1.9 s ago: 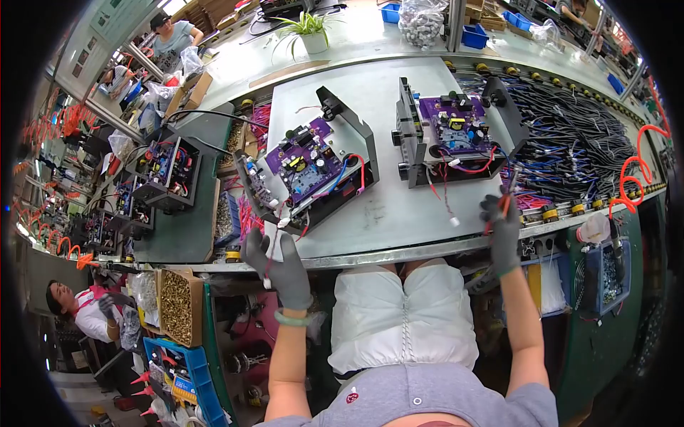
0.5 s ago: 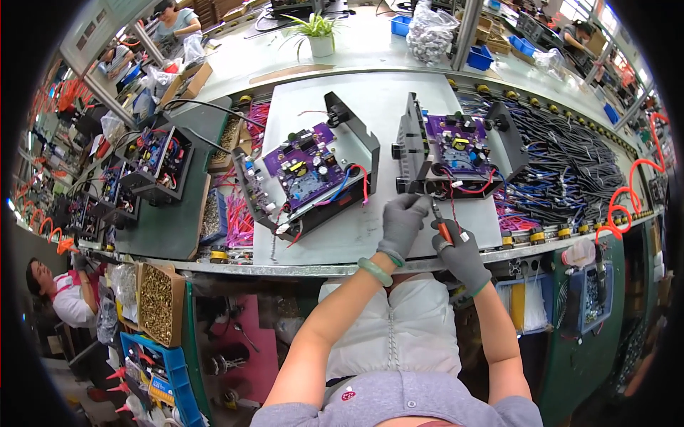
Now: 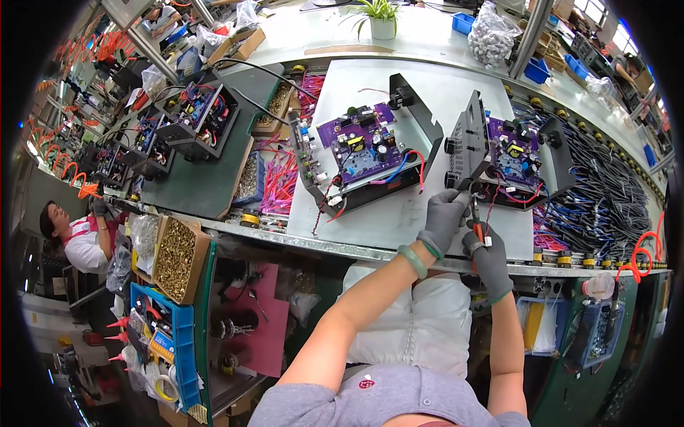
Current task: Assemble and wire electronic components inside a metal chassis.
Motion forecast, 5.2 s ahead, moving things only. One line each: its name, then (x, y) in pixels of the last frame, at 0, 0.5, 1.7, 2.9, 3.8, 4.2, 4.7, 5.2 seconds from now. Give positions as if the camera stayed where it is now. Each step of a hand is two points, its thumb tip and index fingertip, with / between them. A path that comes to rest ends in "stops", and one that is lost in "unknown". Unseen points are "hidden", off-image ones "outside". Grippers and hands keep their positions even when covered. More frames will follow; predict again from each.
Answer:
orange-handled cutting pliers: (478, 226) (475, 243) (371, 239) (374, 225) (472, 229) (559, 241) stops
metal chassis with purple circuit board: (363, 149) (363, 149) (363, 149) (363, 149) (363, 149) (363, 152) (329, 153) (389, 158)
vented metal chassis with purple circuit board: (511, 155) (511, 155) (511, 155) (511, 155) (511, 155) (510, 157) (505, 155) (597, 177)
gray conveyor pallet board: (422, 155) (422, 155) (422, 155) (422, 155) (422, 155) (422, 155) (415, 155) (446, 156)
left hand: (466, 193)/(469, 204) (433, 210)/(437, 212) (331, 226)/(344, 225) (334, 208)/(341, 219) (271, 217)/(262, 201) (336, 233)/(319, 203) (306, 193)/(304, 182) (331, 190)/(339, 182)
right hand: (470, 235)/(467, 226) (467, 249)/(471, 236) (364, 251)/(368, 240) (376, 237)/(381, 227) (482, 238)/(484, 217) (538, 219)/(539, 213) (510, 214)/(527, 202) (540, 226)/(552, 216)

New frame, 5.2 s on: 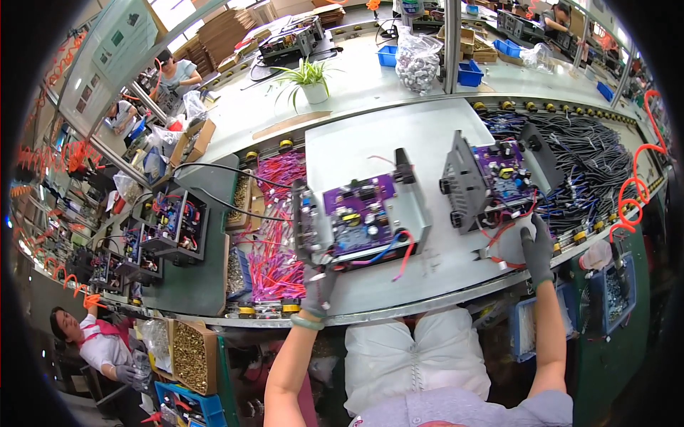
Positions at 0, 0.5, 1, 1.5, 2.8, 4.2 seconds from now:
metal chassis with purple circuit board: (361, 219) (437, 201) (434, 224) stops
gray conveyor pallet board: (415, 197) (465, 189) (451, 187) stops
left hand: (318, 262)/(324, 253) (396, 252)/(384, 236) (353, 211)/(343, 188) (423, 191)/(412, 185) (421, 191)/(414, 183) (453, 202)/(447, 195)
right hand: (521, 230)/(530, 215) (471, 236)/(475, 223) (496, 160)/(487, 148) (438, 169)/(429, 164) (454, 186)/(451, 181) (463, 207)/(459, 203)

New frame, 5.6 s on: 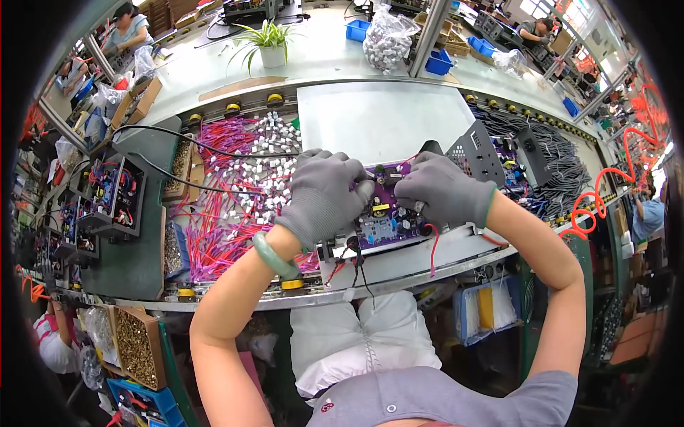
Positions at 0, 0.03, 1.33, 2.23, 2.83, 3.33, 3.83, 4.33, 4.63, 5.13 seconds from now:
metal chassis with purple circuit board: (385, 211) (385, 211) (385, 211) (385, 211) (385, 211) (385, 211) (380, 197) (381, 205) stops
left hand: (367, 188)/(357, 182) (366, 188)/(356, 181) (433, 184)/(419, 207) (343, 165)/(336, 148) (382, 280)/(385, 270) (316, 286)/(309, 282) (333, 162)/(329, 171) (324, 162)/(328, 172) (324, 161)/(330, 170) (333, 175)/(321, 185)
right hand: (419, 207)/(411, 203) (419, 205)/(409, 202) (428, 193)/(431, 191) (404, 189)/(412, 191) (352, 251)/(348, 240) (378, 289)/(355, 282) (346, 274)/(340, 267) (352, 234)/(332, 213) (350, 236)/(330, 219) (341, 207)/(340, 193)

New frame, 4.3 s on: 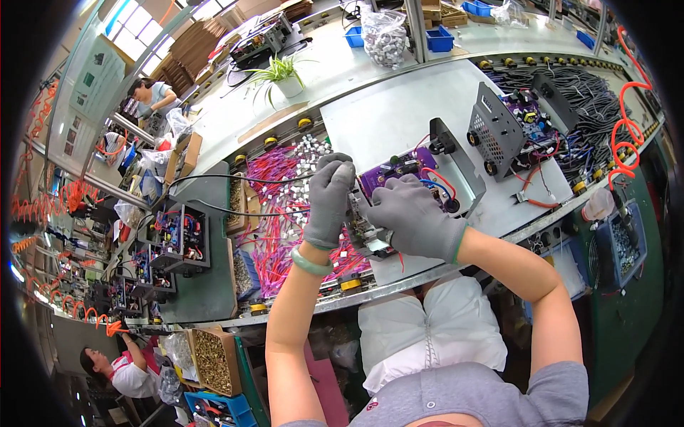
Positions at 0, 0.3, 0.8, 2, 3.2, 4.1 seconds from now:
left hand: (346, 167)/(355, 175) (346, 165)/(356, 173) (353, 176)/(349, 187) (348, 178)/(349, 166) (345, 204)/(349, 194) (368, 196)/(357, 187)
right hand: (389, 225)/(366, 210) (391, 228)/(369, 217) (368, 203)/(365, 190) (361, 179)/(359, 183) (373, 202)/(372, 199) (375, 201)/(372, 193)

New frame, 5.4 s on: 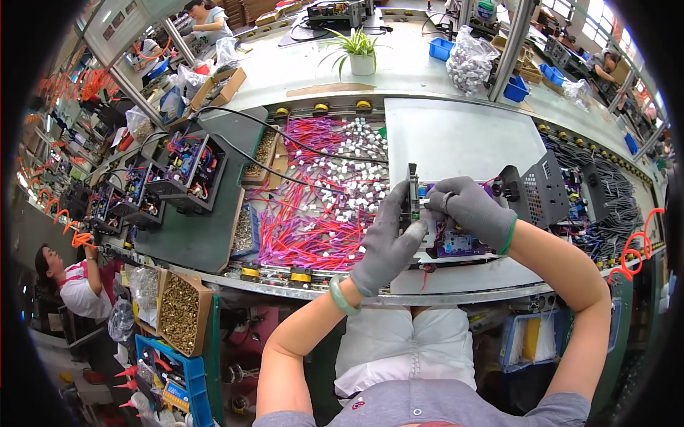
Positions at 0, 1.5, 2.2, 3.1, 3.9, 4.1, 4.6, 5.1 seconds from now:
red-purple wire with white connectors: hidden (331, 189) (441, 195) (428, 202) (432, 184) (421, 185) (410, 198) hidden
left hand: (420, 222)/(406, 188) (338, 188)/(339, 192) (435, 199)/(434, 197) (435, 209)/(409, 191) (420, 185)/(417, 172) (429, 182)/(416, 186) (404, 209)/(401, 189) (413, 199)/(405, 189)
right hand: (430, 197)/(431, 212) (500, 206)/(499, 200) (495, 214)/(497, 210) (492, 209)/(493, 203) (454, 202)/(453, 188) (426, 196)/(421, 187) (426, 195)/(425, 191) (424, 197)/(421, 193)

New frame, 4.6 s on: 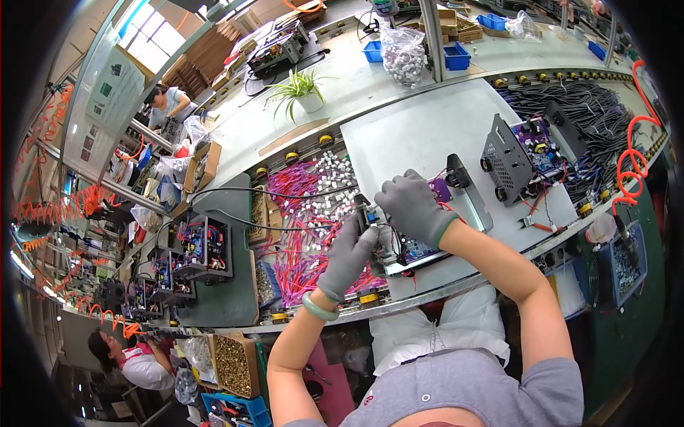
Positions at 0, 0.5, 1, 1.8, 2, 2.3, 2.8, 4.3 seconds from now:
red-purple wire with white connectors: hidden hidden hidden hidden (321, 229) (320, 206) (366, 141) (416, 203)
red-purple wire with white connectors: hidden hidden hidden hidden hidden hidden (464, 173) (461, 224)
left hand: (372, 230)/(368, 212) (376, 220)/(371, 212) (333, 247)/(329, 245) (341, 233)/(337, 230) (331, 238)/(327, 235) (320, 206)/(325, 211) (389, 165)/(389, 169) (424, 217)/(421, 213)
right hand: (392, 208)/(390, 206) (391, 211)/(387, 208) (457, 185)/(447, 175) (449, 183)/(445, 179) (452, 186)/(447, 179) (444, 179)/(435, 159) (437, 186)/(428, 182) (450, 209)/(446, 205)

